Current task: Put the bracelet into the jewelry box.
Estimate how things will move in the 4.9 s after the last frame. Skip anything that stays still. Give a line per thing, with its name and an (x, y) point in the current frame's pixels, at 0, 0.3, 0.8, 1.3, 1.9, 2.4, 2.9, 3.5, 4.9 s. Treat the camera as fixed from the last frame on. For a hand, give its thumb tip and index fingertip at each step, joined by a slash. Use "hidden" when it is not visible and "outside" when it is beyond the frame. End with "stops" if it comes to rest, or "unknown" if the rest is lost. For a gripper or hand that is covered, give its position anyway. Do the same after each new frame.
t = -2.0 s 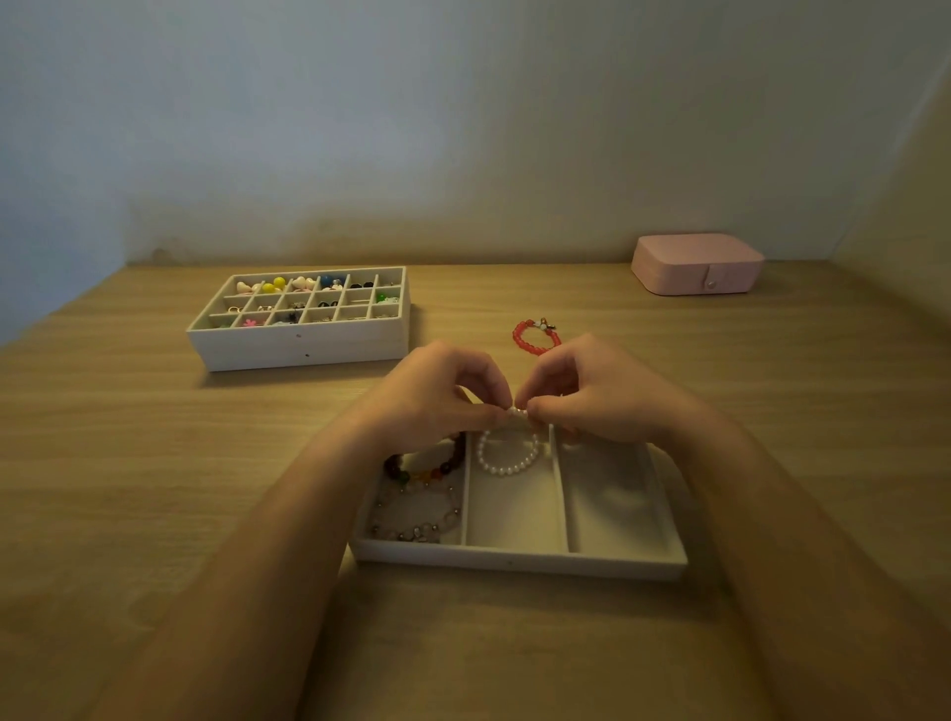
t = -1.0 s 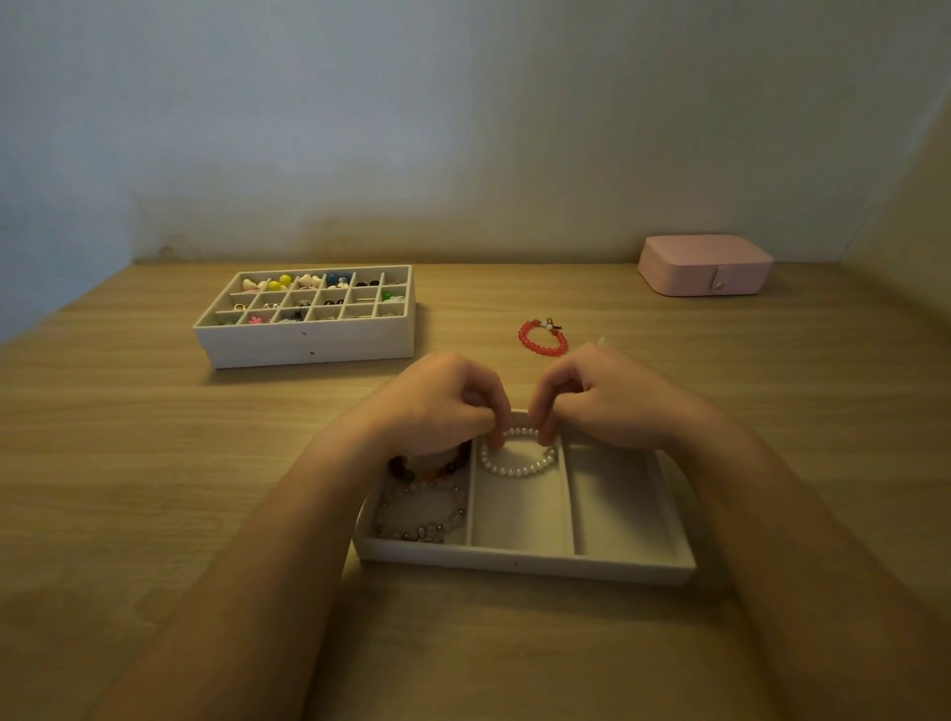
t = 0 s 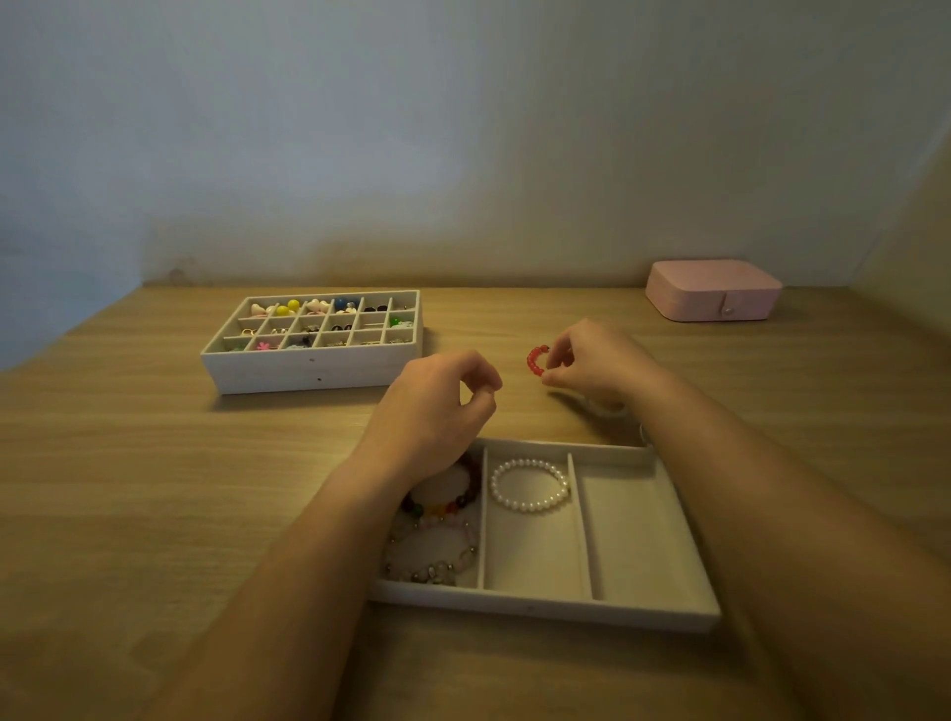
red bead bracelet: (548, 361) (549, 358) (562, 392) (554, 412) (547, 537) (540, 521) (534, 542) stops
pale translucent bead bracelet: hidden hidden hidden hidden (605, 400) (605, 400) (605, 400) (605, 400) (624, 377)
left hand: (488, 382)/(502, 380) (486, 377)/(498, 374) (545, 370)/(551, 355) (531, 392)/(538, 376) (520, 527)/(531, 497) (525, 494)/(526, 476) (521, 492)/(530, 492) (527, 527)/(523, 520) (592, 356)/(591, 329)
right hand: (539, 378)/(544, 372) (547, 357)/(554, 367) (584, 347)/(564, 349) (573, 401)/(564, 378) (561, 508)/(549, 487) (544, 495)/(543, 478) (534, 521)/(537, 506) (532, 549)/(546, 533) (613, 323)/(601, 337)

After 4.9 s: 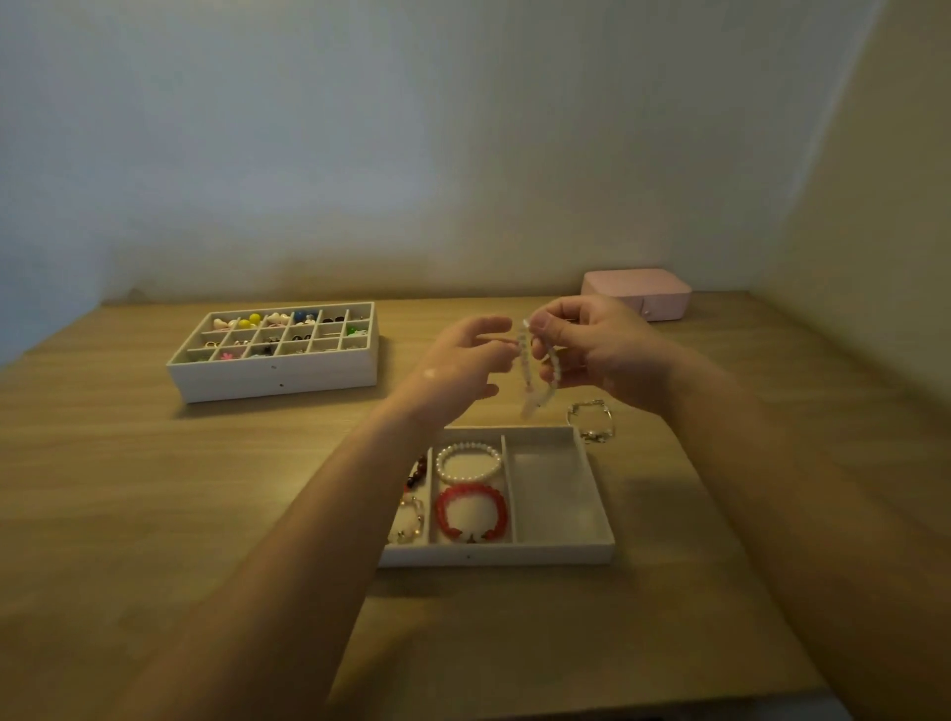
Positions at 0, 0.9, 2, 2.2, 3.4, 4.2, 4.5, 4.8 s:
pale translucent bead bracelet: (539, 366) (552, 477) stops
silver charm bracelet: (591, 421) (591, 421) (591, 421) (591, 423) (558, 403) (555, 440) (553, 442) (557, 483)
left hand: (516, 350)/(517, 328) (539, 459)/(544, 438) (526, 426)/(550, 434) (537, 415)/(558, 420) (552, 372)/(562, 373) (542, 428)/(532, 417) (523, 440)/(520, 409) (528, 478)/(531, 443)
right hand: (530, 322)/(523, 334) (564, 457)/(561, 436) (611, 406)/(579, 401) (594, 437)/(586, 424) (581, 381)/(578, 388) (571, 435)/(563, 387) (570, 443)/(558, 392) (573, 475)/(565, 455)

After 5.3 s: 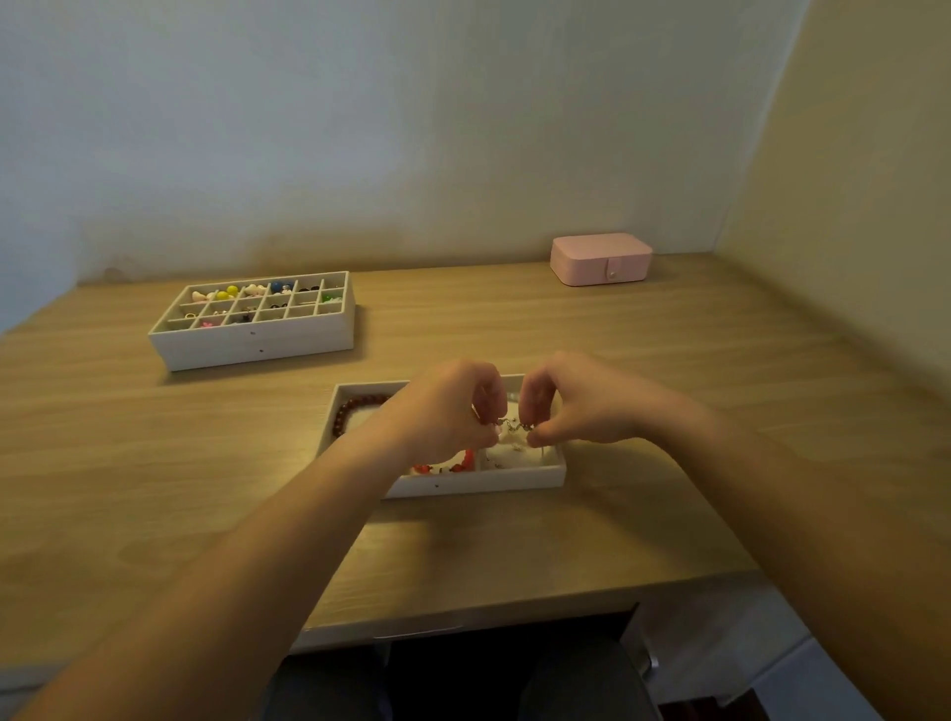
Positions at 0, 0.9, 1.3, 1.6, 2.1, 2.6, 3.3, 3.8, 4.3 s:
white gridded jewelry organizer: (257, 320) (257, 320) (257, 320) (258, 316) (260, 316) (317, 300) (447, 405) (443, 401) (469, 349)
white three-section jewelry tray: (441, 437) (441, 437) (441, 437) (441, 437) (441, 437) (441, 437) (441, 437) (445, 474) (471, 412)
left hand: (494, 436)/(502, 413) (465, 396)/(467, 401) (321, 365)/(305, 343) (196, 316)/(161, 325) (170, 286)/(195, 304) (215, 279)/(228, 292) (332, 371)/(343, 388) (380, 443)/(359, 425) (390, 423)/(378, 372)
right hand: (526, 441)/(522, 425) (506, 407)/(505, 413) (423, 358)/(413, 329) (344, 308)/(375, 290) (318, 286)/(325, 295) (373, 256)/(382, 277) (547, 363)/(527, 374) (522, 476)/(532, 387) (531, 408)/(548, 351)

